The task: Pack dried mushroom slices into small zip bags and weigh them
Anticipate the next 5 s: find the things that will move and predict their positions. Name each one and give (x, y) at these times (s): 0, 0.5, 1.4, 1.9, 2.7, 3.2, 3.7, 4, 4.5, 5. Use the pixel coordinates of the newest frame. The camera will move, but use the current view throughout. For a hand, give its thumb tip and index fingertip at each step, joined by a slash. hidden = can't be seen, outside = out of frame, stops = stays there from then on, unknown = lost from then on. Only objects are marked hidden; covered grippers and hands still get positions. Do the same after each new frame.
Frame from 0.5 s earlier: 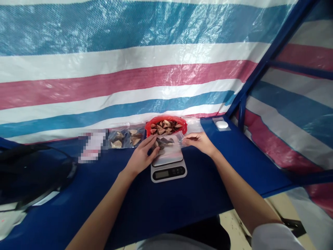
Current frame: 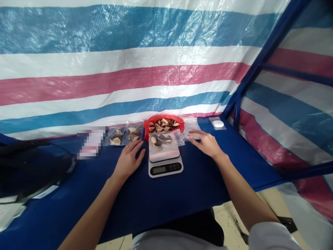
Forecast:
right hand: (190, 139)/(188, 136) (188, 146)/(185, 139) (188, 146)/(185, 139) (188, 146)/(185, 139) (184, 136)/(183, 134) (179, 140)/(179, 136) (176, 137)/(173, 133) (172, 128)/(169, 127) (175, 120)/(174, 118) (171, 123)/(170, 125)

